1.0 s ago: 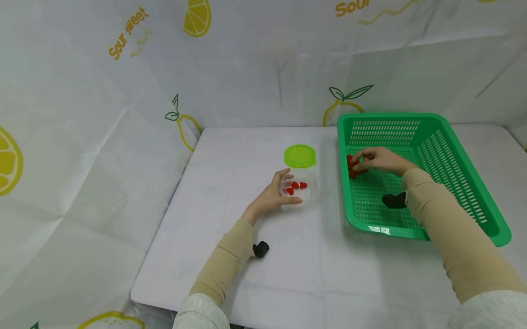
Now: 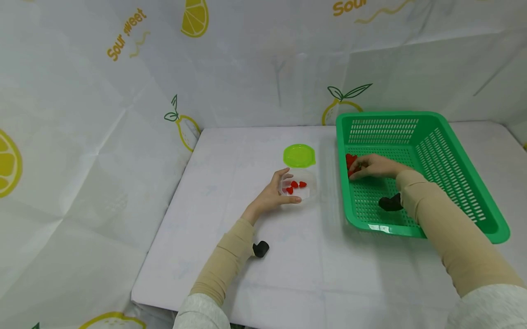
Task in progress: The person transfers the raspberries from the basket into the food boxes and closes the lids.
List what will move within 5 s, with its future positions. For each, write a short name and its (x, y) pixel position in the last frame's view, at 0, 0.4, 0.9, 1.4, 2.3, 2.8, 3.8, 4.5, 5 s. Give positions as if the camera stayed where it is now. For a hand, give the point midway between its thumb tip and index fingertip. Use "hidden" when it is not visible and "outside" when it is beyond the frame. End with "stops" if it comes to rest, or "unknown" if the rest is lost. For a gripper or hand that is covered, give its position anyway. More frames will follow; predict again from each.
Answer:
red raspberry: hidden hidden hidden (352, 172) (355, 167) (356, 159) (340, 153) (317, 154) (304, 154)
right hand: (357, 176) (359, 178) (356, 177) (357, 176) (363, 168) (364, 161) (348, 156) (325, 156) (312, 156)

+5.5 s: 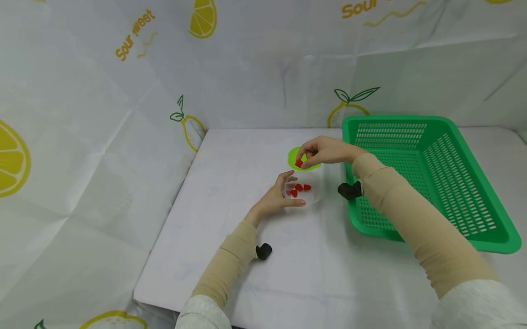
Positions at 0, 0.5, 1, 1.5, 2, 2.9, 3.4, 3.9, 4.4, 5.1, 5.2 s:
red raspberry: (299, 164) (296, 169) (301, 177) (303, 182) (306, 187) stops
right hand: (306, 164) (303, 170) (308, 179) (311, 183) (311, 183) (309, 180) (312, 175) (328, 157) (355, 149) (370, 155) (372, 156)

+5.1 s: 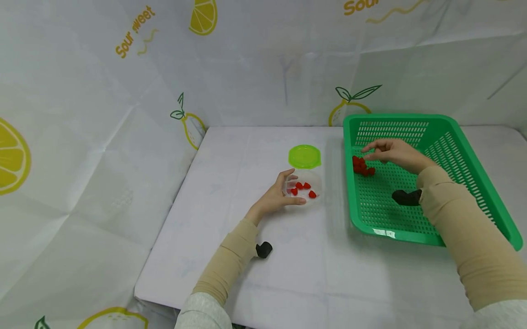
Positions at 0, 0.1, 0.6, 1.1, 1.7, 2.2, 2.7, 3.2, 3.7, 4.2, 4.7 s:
red raspberry: (371, 171) (371, 171) (371, 171) (371, 171) (371, 170) (372, 171) (373, 170) (373, 171) (368, 168) (364, 167) (362, 159)
right hand: (371, 154) (373, 155) (377, 163) (377, 168) (378, 171) (377, 173) (378, 174) (378, 174) (374, 170) (370, 168) (368, 161)

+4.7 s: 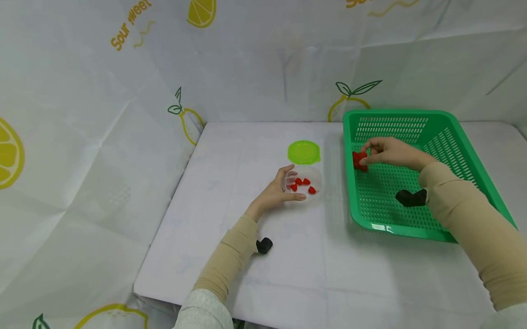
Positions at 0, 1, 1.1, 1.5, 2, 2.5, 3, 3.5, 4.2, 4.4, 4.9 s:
red raspberry: (362, 155) (341, 150) (338, 150) (327, 154) (314, 159) (306, 163) (304, 167) (307, 174) (309, 177) (309, 178) (312, 184)
right hand: (368, 158) (347, 154) (345, 154) (333, 157) (319, 162) (313, 166) (310, 169) (314, 177) stops

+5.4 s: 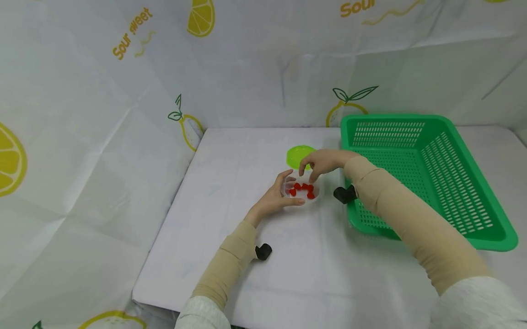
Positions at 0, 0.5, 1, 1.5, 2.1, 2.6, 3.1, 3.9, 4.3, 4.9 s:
right hand: (312, 179) (321, 162) (348, 159) (368, 158) (370, 171) (369, 175) (369, 177) (366, 178) (369, 175) (368, 167)

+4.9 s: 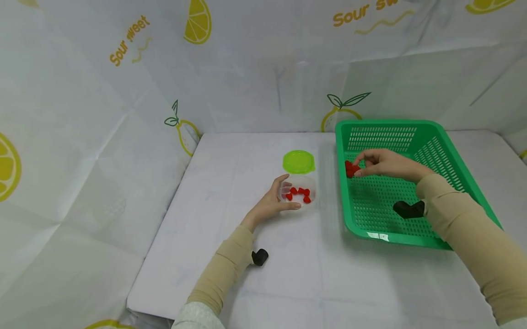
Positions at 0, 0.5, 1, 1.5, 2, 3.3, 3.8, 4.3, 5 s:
red raspberry: (356, 169) (340, 165) (315, 165) (300, 176) (297, 179) (300, 209) stops
right hand: (362, 170) (348, 167) (321, 167) (306, 178) (303, 182) (303, 189) (303, 188) (302, 180) (325, 157)

